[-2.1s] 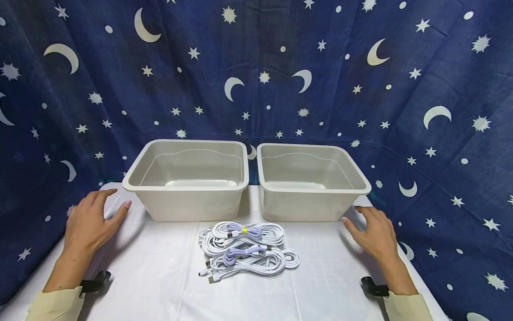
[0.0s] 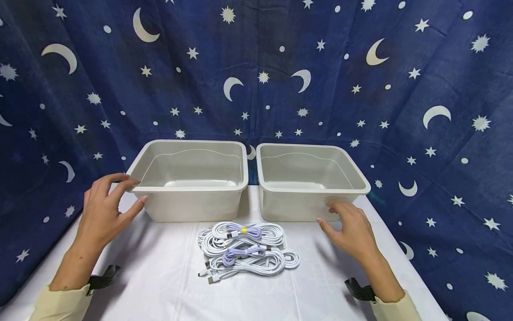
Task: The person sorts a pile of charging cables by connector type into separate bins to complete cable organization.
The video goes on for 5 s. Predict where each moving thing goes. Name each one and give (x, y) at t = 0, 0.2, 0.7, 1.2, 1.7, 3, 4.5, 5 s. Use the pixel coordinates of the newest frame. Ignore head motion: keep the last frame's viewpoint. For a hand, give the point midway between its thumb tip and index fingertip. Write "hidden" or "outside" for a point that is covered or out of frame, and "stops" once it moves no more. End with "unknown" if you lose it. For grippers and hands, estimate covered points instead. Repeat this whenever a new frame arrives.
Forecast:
purple cable with yellow tie: (244, 231) (244, 231) (244, 231) (244, 231) (244, 231) (240, 225) (232, 191) (232, 179)
left hand: (140, 194) (146, 195) (153, 191) stops
right hand: (327, 214) (320, 212) (305, 211) (283, 215) (258, 227) (242, 225) (235, 192) (235, 180)

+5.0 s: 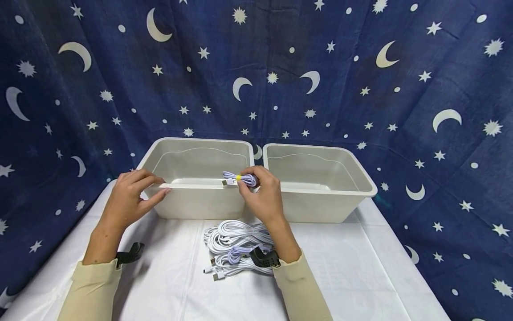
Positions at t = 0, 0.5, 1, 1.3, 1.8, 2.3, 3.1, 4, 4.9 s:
right hand: (243, 179) (238, 177) (239, 179) (241, 182) (241, 191) (241, 203) (245, 229) (252, 253) (257, 251)

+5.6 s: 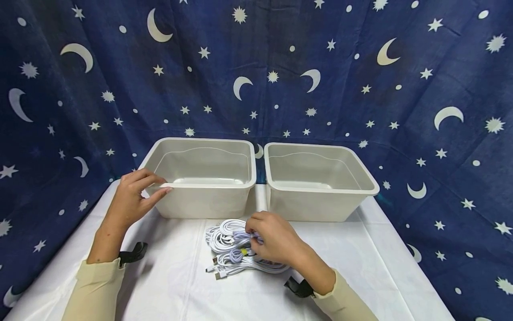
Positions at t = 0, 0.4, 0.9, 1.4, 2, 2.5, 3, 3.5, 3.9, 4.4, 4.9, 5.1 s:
purple bundled cable: (247, 235) (243, 221) (239, 202) (229, 190) (221, 177) hidden hidden hidden hidden hidden hidden hidden
right hand: (252, 238) (247, 224) (243, 204) (234, 190) (226, 175) (228, 178) (232, 184) (237, 193) (239, 202) (244, 218) (247, 232) (246, 237)

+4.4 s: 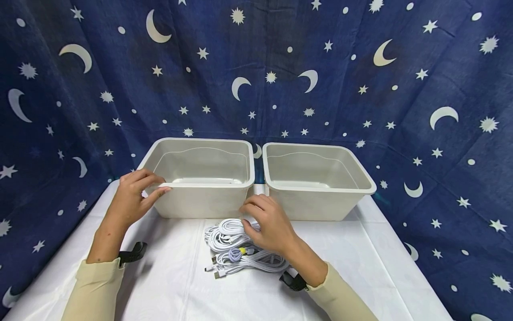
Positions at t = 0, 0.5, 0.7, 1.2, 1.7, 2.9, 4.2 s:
purple coiled cable with yellow tie: (239, 254) (239, 254) (239, 254) (239, 254) (239, 254) (239, 255) (238, 241)
right hand: (243, 217) (245, 231) (244, 236) (245, 248) (248, 255) (248, 254) (245, 240)

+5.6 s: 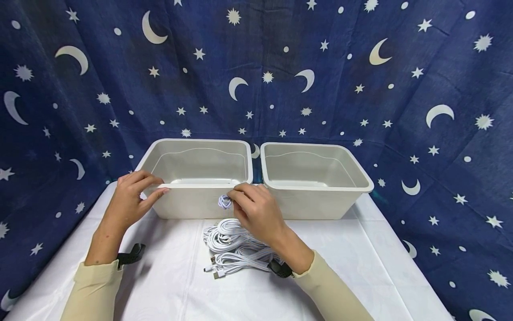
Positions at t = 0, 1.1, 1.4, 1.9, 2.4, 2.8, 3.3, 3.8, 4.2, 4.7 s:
purple coiled cable with yellow tie: (227, 202) (225, 178) (227, 179) (231, 181) stops
left hand: (164, 189) (164, 190) (164, 189) (164, 190) (174, 187) (185, 189) (204, 190) (228, 190) (249, 191) (267, 190)
right hand: (233, 197) (227, 179) (230, 182) (239, 193) (245, 201) (249, 207) (259, 214) (262, 223) (262, 227) (260, 228)

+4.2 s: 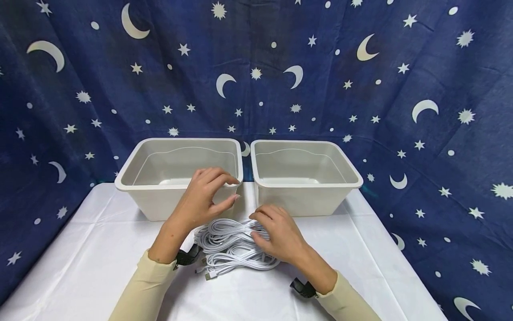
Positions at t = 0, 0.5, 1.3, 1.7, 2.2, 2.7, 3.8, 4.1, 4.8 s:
white coiled cable: (241, 229) (241, 229) (241, 229) (241, 229) (244, 230) (247, 229) (276, 217) (285, 209) (307, 187)
left hand: (239, 191) (257, 189) (271, 186) stops
right hand: (252, 226) (251, 228) (247, 229) (246, 229) (243, 228) (248, 228) (275, 216) (286, 210) (309, 187)

